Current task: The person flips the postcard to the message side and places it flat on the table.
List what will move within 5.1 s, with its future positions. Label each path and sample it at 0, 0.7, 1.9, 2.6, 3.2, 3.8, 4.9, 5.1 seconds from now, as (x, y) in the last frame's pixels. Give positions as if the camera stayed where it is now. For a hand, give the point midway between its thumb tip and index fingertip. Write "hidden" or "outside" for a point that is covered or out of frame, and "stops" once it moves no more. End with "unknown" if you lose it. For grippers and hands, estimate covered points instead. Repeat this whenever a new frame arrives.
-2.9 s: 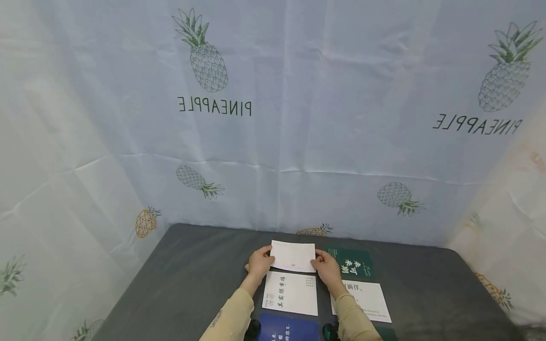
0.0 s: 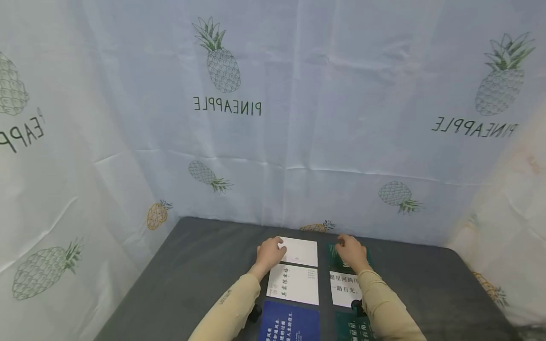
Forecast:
dark green postcard with large calligraphy: (345, 262) (345, 262) (352, 256) (353, 244) (353, 251) (349, 256) stops
left hand: (284, 248) (322, 245) (324, 245) (329, 248) (329, 255) (335, 269) stops
right hand: (340, 245) (374, 259) (381, 261) (381, 247) (382, 249) (375, 263) (374, 269) (375, 270)

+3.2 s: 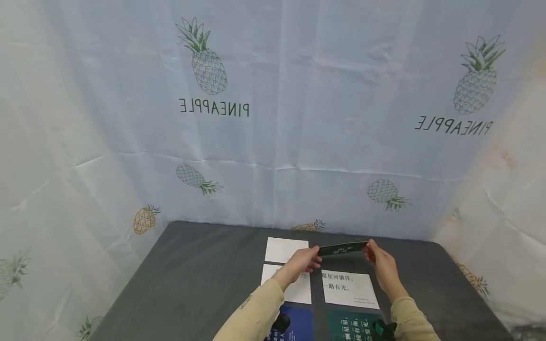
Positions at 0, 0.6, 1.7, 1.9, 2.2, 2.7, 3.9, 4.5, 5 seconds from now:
left hand: (320, 254) (326, 268) (326, 268) (327, 268) (327, 269) (328, 270) (327, 265) (311, 261) (289, 269)
right hand: (371, 246) (365, 260) (364, 266) (365, 267) (366, 268) (366, 267) (364, 263) (340, 258) (319, 268)

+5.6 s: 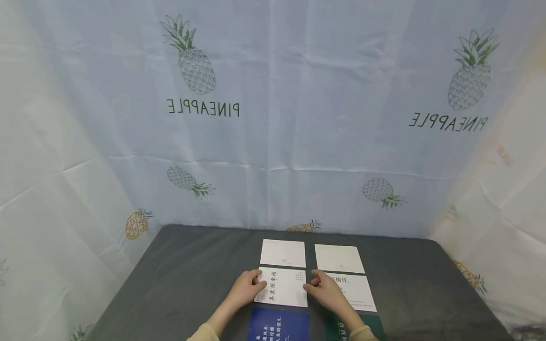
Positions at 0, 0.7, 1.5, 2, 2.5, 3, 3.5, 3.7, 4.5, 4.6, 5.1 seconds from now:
white postcard with green calligraphy: (282, 287) (283, 286) (282, 273) (285, 270) (284, 266) (282, 273) (277, 284) stops
left hand: (264, 282) (262, 282) (256, 272) (258, 270) (257, 269) (258, 272) (255, 284) stops
right hand: (310, 283) (310, 286) (308, 271) (312, 267) (313, 269) (308, 274) (301, 287) stops

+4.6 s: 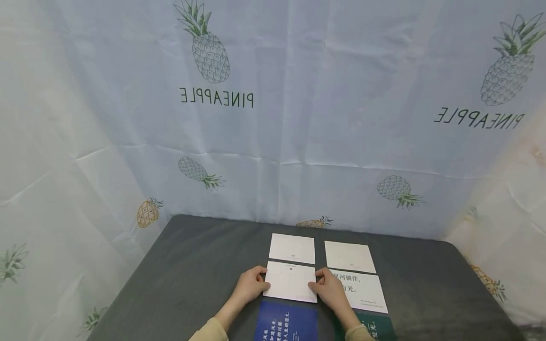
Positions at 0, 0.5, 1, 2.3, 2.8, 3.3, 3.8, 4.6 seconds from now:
white postcard with two lines of black text: (357, 291) (357, 291) (357, 291) (357, 291) (357, 293) (357, 293) (360, 286) (361, 278)
left hand: (267, 283) (266, 284) (267, 282) (334, 289) (338, 292) (339, 290) (338, 281) (331, 275)
right hand: (314, 284) (314, 284) (315, 282) (379, 284) (388, 291) (385, 292) (391, 284) (396, 275)

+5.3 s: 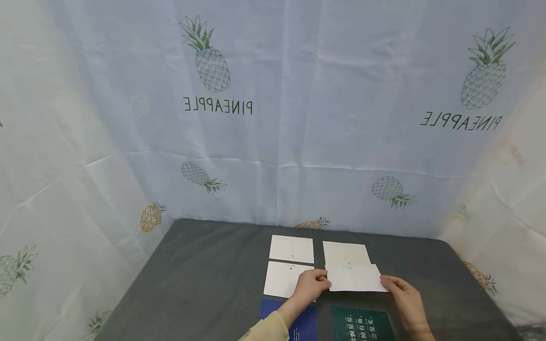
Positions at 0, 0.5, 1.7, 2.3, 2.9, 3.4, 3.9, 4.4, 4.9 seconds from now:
left hand: (331, 283) (330, 293) (329, 296) (335, 290) (322, 285) (298, 294) (276, 304) (266, 315) (268, 320)
right hand: (384, 282) (383, 292) (380, 295) (382, 289) (360, 282) (334, 298) (320, 322) (317, 331) (315, 332)

